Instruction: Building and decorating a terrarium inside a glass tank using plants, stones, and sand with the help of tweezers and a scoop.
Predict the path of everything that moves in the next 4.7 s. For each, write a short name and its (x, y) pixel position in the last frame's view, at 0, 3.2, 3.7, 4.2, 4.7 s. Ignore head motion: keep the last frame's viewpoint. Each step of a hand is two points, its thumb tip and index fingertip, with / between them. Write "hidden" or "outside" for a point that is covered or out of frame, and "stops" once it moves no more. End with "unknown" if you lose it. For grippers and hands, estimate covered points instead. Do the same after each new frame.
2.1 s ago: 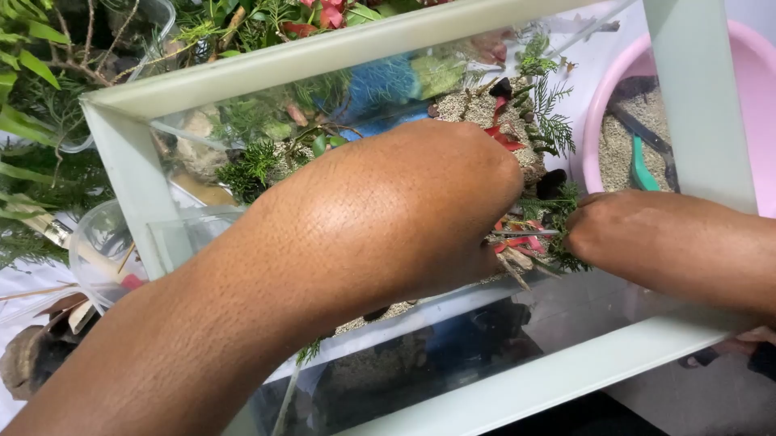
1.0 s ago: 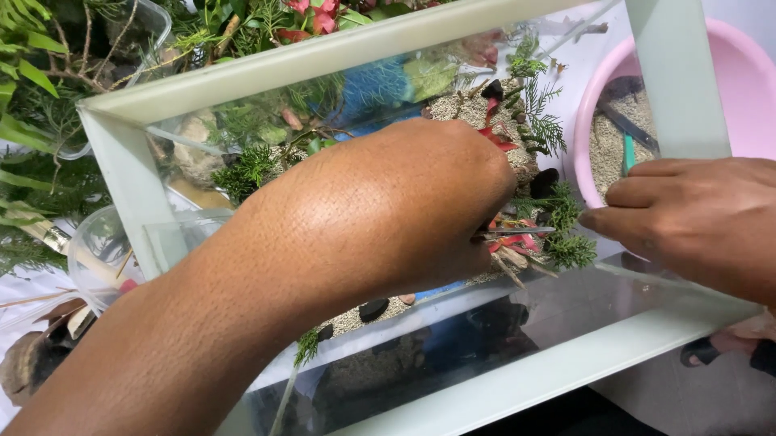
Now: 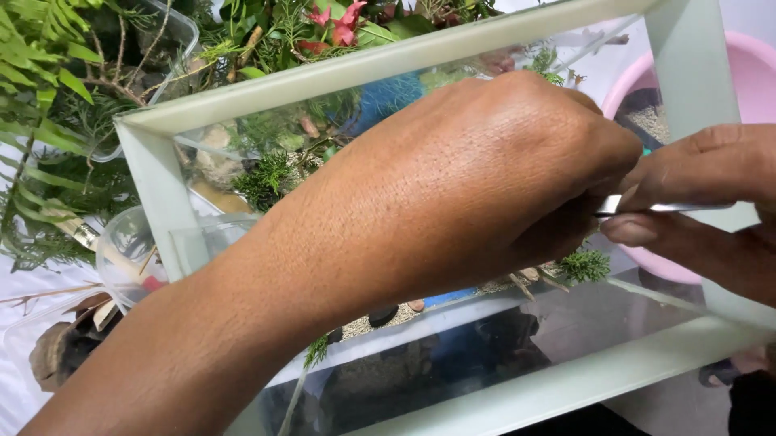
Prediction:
metal tweezers: (637, 208) hidden hidden hidden outside
branch with green and red leaves: (333, 29) outside outside outside outside
left hand: (563, 203)/(557, 199) outside outside outside outside

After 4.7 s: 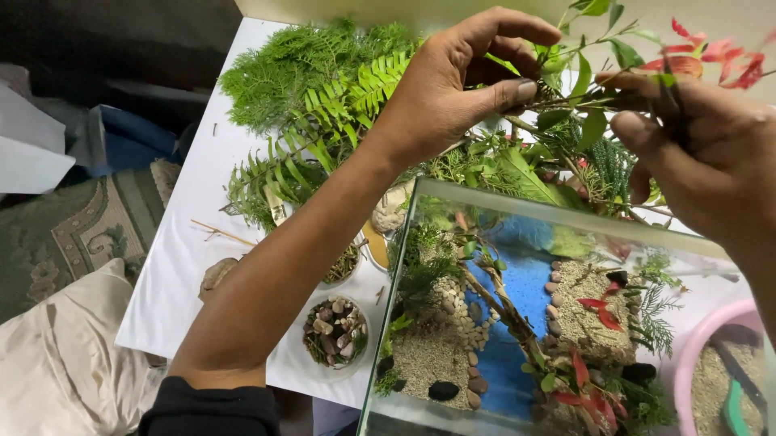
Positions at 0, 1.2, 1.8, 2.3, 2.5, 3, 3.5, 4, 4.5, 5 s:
metal tweezers: (671, 107) (718, 116) (727, 125) (663, 132) (662, 134) (654, 142) (625, 152) (634, 139) hidden hidden
branch with green and red leaves: (624, 63) (673, 71) (562, 60) (475, 174) hidden hidden hidden hidden hidden hidden
bushy green conifer sprig: hidden hidden (537, 184) (537, 184) (537, 184) (533, 186) (563, 148) (497, 147) (435, 142) hidden
broad-leaved branch with pale white flowers: (530, 179) (530, 179) (530, 179) (530, 179) (530, 179) (530, 179) (530, 179) (568, 151) (627, 117) (645, 90)
left hand: (540, 90)/(555, 41) (569, 133)/(582, 88) (506, 85)/(513, 76) (455, 165)/(490, 152) (488, 189)/(518, 177) (478, 182)/(502, 170) (468, 119)/(510, 101) (406, 105)/(486, 98) (388, 112)/(424, 92) (598, 86)/(607, 92)
right hand: (619, 121)/(607, 81) (649, 104)/(650, 88) (669, 97)/(667, 82) (623, 128)/(617, 107) (619, 137)/(614, 111) (615, 147)/(607, 122) (602, 182)/(595, 135) (611, 160)/(611, 144) (756, 68)/(732, 63) outside/(769, 49)

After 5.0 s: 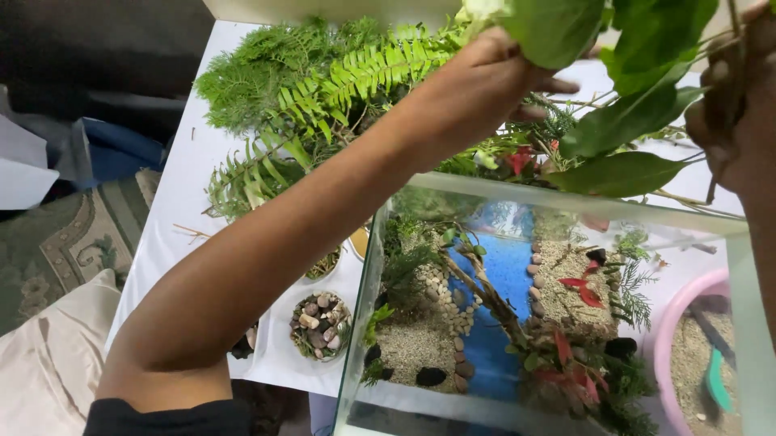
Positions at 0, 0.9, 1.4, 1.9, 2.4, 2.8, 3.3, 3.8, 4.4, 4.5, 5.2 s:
metal tweezers: hidden hidden (708, 71) (681, 70) hidden hidden hidden hidden (764, 74) (759, 76) (705, 81)
broad-leaved branch with pale white flowers: (606, 67) (594, 78) (599, 72) (627, 74) (669, 71) (715, 64) (685, 61) (663, 45) (622, 7) (617, 6) (612, 37)
long fern frond: (370, 70) (370, 70) (370, 70) (370, 70) (370, 70) (375, 65) outside (360, 54) (344, 76) stops
cutting with large green leaves and a pale bloom: hidden hidden hidden hidden hidden hidden (488, 7) (488, 7) (489, 34) (488, 27) outside
left hand: (553, 63)/(566, 69) (584, 52)/(591, 23) (556, 28)/(575, 18) (584, 80)/(593, 63) (573, 49)/(626, 8) (433, 93)/(460, 46) (422, 13)/outside (413, 56)/outside (462, 64)/(467, 68) (463, 59)/(461, 63) outside
right hand: (748, 37)/(726, 20) (599, 119)/(602, 134) (630, 77)/(661, 27) (605, 90)/(651, 38) outside/(745, 32) outside outside/(768, 59) (775, 36)/(756, 23) (704, 49)/(707, 42) (698, 51)/(701, 44) (650, 68)/(650, 63)

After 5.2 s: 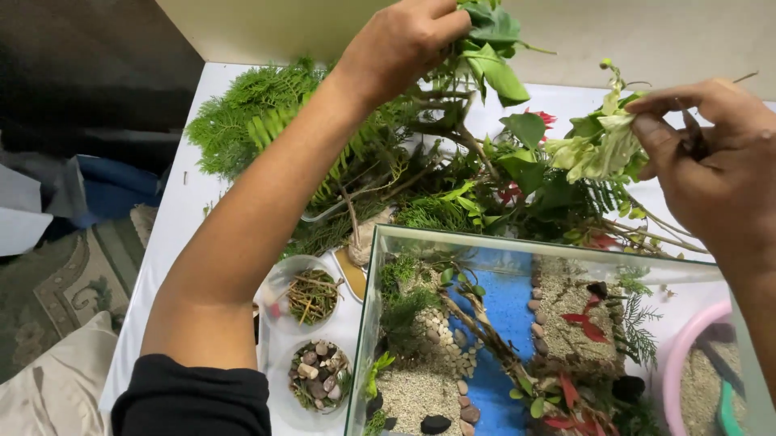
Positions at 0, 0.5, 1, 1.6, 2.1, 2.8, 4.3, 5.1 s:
metal tweezers: (692, 131) (671, 143) (634, 152) (665, 119) (689, 108) (634, 142) (626, 174) (742, 107)
broad-leaved branch with pale white flowers: (594, 148) (585, 151) (574, 153) (580, 151) (599, 167) (568, 182) (518, 170) (504, 132)
cutting with large green leaves and a pale bloom: (487, 48) (427, 68) (461, 90) (497, 114) (445, 247) stops
left hand: (447, 29)/(452, 32) (398, 27)/(389, 38) (417, 76)/(421, 40) (483, 60)/(498, 26) (405, 114)/(423, 108) (557, 159)/(562, 151) (533, 127)/(536, 153) (506, 97)/(525, 93)
right hand: (636, 117)/(636, 111) (630, 124)/(625, 114) (601, 148)/(600, 134) (613, 137)/(617, 129) (634, 122)/(641, 122) (592, 156)/(612, 142) (582, 166)/(580, 121) (655, 114)/(655, 70)

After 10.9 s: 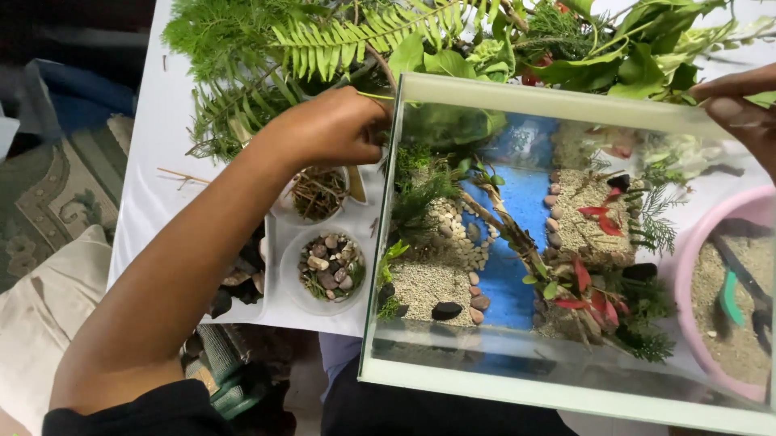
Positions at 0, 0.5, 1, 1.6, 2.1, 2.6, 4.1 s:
metal tweezers: hidden hidden hidden hidden (729, 140) (709, 166) (760, 209)
small dark green cypress sprig: hidden (344, 80) (618, 92) (648, 104) (625, 107) (614, 125) (681, 181)
left hand: (374, 158)/(379, 150) (325, 129)/(339, 58) (567, 142)/(555, 129) (609, 159)/(657, 68) (604, 164)/(588, 153) (611, 155)/(593, 153) (631, 208)/(632, 198)
right hand: (715, 97)/(696, 92) (696, 111)/(695, 101) (657, 120)/(666, 112) (620, 124)/(649, 80) (612, 132)/(656, 173) (608, 151)/(623, 109) (742, 213)/(713, 162)

